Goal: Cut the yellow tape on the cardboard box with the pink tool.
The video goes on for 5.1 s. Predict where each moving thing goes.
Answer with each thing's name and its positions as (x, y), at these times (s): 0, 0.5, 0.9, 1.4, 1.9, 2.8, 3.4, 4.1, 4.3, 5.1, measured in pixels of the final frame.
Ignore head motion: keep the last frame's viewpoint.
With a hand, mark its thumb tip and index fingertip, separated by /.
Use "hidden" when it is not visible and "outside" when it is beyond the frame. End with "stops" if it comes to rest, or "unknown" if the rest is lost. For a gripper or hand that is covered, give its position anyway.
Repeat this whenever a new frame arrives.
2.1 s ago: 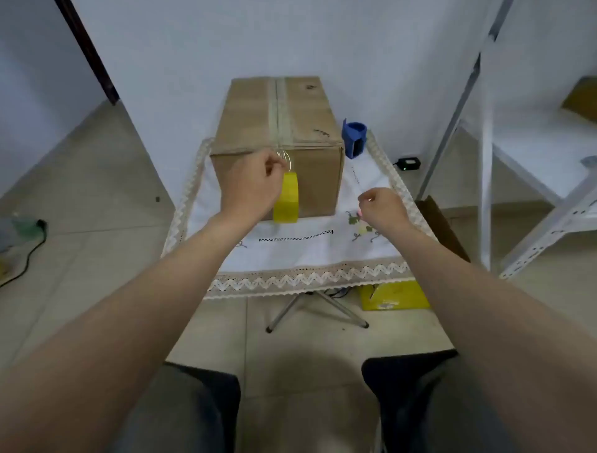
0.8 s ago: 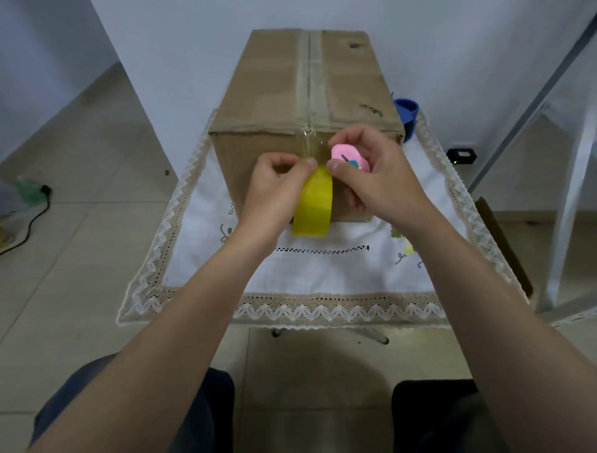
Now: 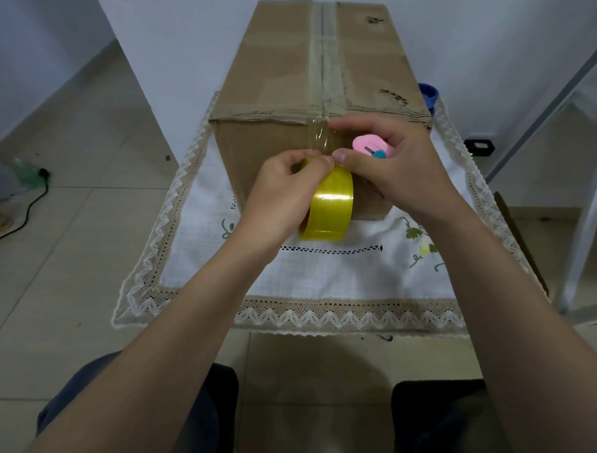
yellow tape roll: (327, 201) (326, 219) (325, 220) (324, 220) (324, 221) (321, 223) stops
small pink cutter: (373, 148) (365, 161) (364, 163) (376, 166) (376, 163) (362, 171) (330, 179) (322, 175) (322, 174) (352, 178)
left hand: (334, 153)/(334, 156) (322, 170)/(333, 182) (320, 170)/(334, 184) (321, 177)/(330, 176) (325, 181)/(329, 176) (321, 187)/(326, 164) (317, 193)/(324, 159) (318, 192)/(326, 165) (319, 191)/(327, 164) (315, 192)/(323, 158)
right hand: (340, 155)/(336, 129) (333, 170)/(326, 143) (329, 174)/(326, 152) (370, 173)/(357, 168) (360, 165)/(357, 165) (352, 176)/(345, 162) (319, 177)/(321, 179) (311, 170)/(314, 179) (308, 167)/(317, 179) (336, 172)/(350, 183)

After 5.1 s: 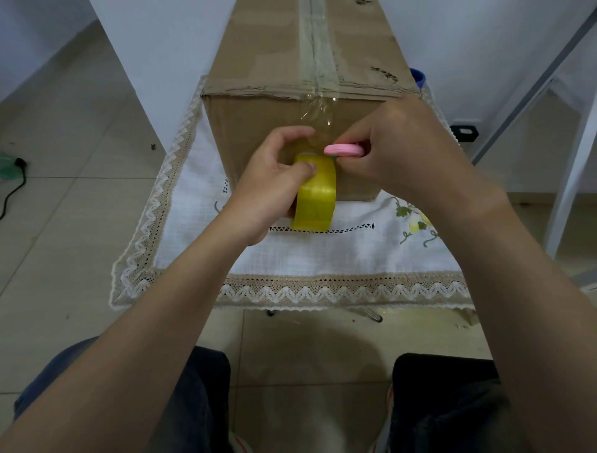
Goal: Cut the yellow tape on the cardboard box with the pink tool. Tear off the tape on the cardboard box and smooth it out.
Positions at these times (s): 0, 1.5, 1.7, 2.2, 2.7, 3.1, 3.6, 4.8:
yellow tape roll: (314, 192) (349, 197) (392, 198) (435, 195) (454, 189) stops
small pink cutter: (345, 150) hidden hidden (385, 207) stops
left hand: (309, 167)/(317, 133) (319, 152)/(321, 135) (300, 136)/(313, 133) (305, 133)/(314, 133) (306, 135)/(311, 149) (309, 133)/(314, 144) (309, 130)/(315, 145) (311, 129)/(317, 148)
right hand: (330, 145)/(343, 158) (337, 175)/(344, 187) (367, 175)/(390, 183) (422, 200)/(444, 199) (331, 128)/(329, 161) (329, 121)/(329, 148) (322, 125)/(326, 151) (301, 90)/(312, 79)

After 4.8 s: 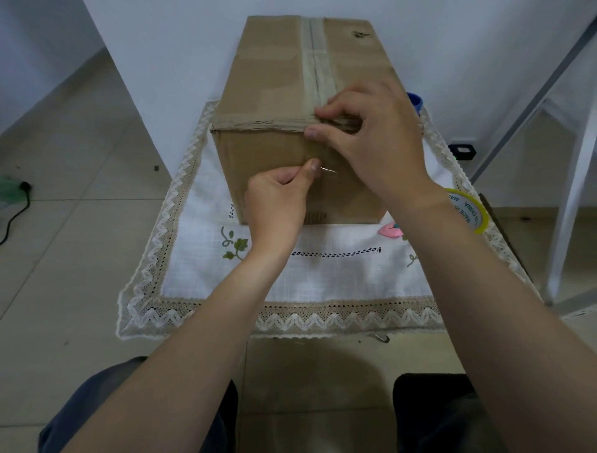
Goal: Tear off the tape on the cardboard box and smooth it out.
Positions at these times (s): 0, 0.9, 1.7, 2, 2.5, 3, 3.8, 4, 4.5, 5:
left hand: (317, 157)/(324, 176) (316, 162)/(313, 164) (315, 162)/(312, 166) (315, 161)/(312, 165) (315, 159)/(314, 163) (316, 158)/(315, 164) (318, 153)/(314, 164) (319, 154)/(314, 163) (314, 180)/(310, 209) (272, 129)/(268, 108)
right hand: (308, 122)/(318, 111) (315, 123)/(329, 123) (325, 114)/(339, 126) (320, 135)/(338, 126) (325, 130)/(338, 116) (330, 149)/(346, 122) (324, 161)/(347, 122) (324, 159)/(348, 125) (324, 128)/(350, 121) (306, 145)/(350, 117)

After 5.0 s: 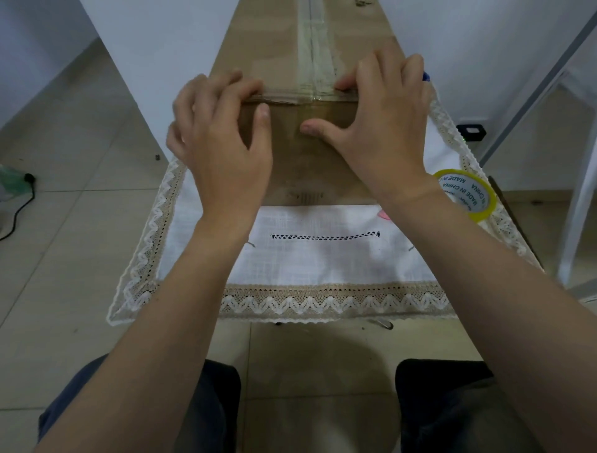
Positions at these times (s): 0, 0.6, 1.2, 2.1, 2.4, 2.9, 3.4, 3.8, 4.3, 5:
left hand: (263, 106)/(258, 84) (269, 118)/(256, 90) (320, 92)/(306, 76) (316, 148)/(297, 78) (320, 101)/(302, 74) (313, 90)/(301, 70) (318, 124)/(300, 79) (313, 152)/(295, 78) (330, 116)/(301, 85) (313, 111)/(308, 78)
right hand: (300, 123)/(347, 92) (293, 126)/(349, 92) (326, 86)/(353, 97) (322, 152)/(354, 94) (324, 92)/(352, 100) (317, 103)/(349, 101) (312, 135)/(354, 99) (320, 151)/(349, 93) (307, 100)/(346, 93) (320, 104)/(323, 85)

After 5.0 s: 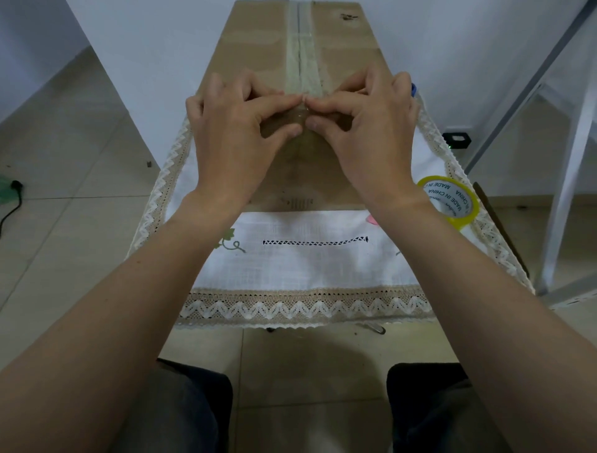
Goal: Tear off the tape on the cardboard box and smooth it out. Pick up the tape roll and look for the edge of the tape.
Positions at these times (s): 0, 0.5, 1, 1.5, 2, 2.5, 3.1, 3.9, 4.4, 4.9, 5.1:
yellow tape roll: (448, 202) (448, 202) (448, 202) (435, 207) (436, 183) (366, 216) (341, 227) (331, 225) stops
left hand: (301, 120)/(296, 89) (298, 155)/(287, 89) (321, 149)/(316, 122) (372, 173)/(376, 198) (388, 186)/(398, 192) (367, 215)/(371, 215) (342, 235)/(340, 228) (355, 236)/(326, 234) (358, 238)/(330, 234) (356, 245)/(327, 237) (355, 243)/(330, 235)
right hand: (308, 113)/(310, 95) (313, 148)/(319, 86) (392, 163)/(380, 142) (411, 219)/(422, 182) (419, 179)/(449, 149) (392, 158)/(379, 181) (359, 212)/(357, 195) (357, 217)/(361, 214) (360, 219)/(363, 214) (360, 226)/(366, 225) (359, 223)/(362, 214)

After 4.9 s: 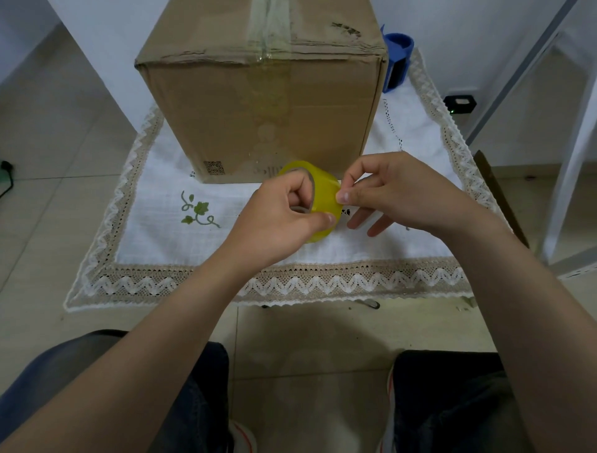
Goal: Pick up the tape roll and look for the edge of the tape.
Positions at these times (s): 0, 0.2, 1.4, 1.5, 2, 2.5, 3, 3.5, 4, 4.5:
yellow tape roll: (311, 201) (310, 199) (309, 198) (308, 198) (308, 197) (308, 197) (307, 197) (309, 197) (307, 184) (310, 189)
left hand: (332, 217)/(300, 209) (331, 215)/(303, 206) (331, 213)/(299, 207) (330, 211)/(299, 205) (332, 212)/(302, 205) (334, 215)/(305, 209) (333, 216)/(303, 209) (333, 213)/(302, 209) (333, 210)/(301, 208) (337, 223)/(310, 217)
right hand: (338, 196)/(345, 196) (336, 193)/(341, 184) (334, 194)/(344, 191) (334, 191)/(343, 184) (336, 192)/(340, 190) (336, 196)/(342, 196) (335, 197)/(342, 199) (337, 193)/(343, 192) (345, 179)/(344, 181) (352, 193)/(352, 196)

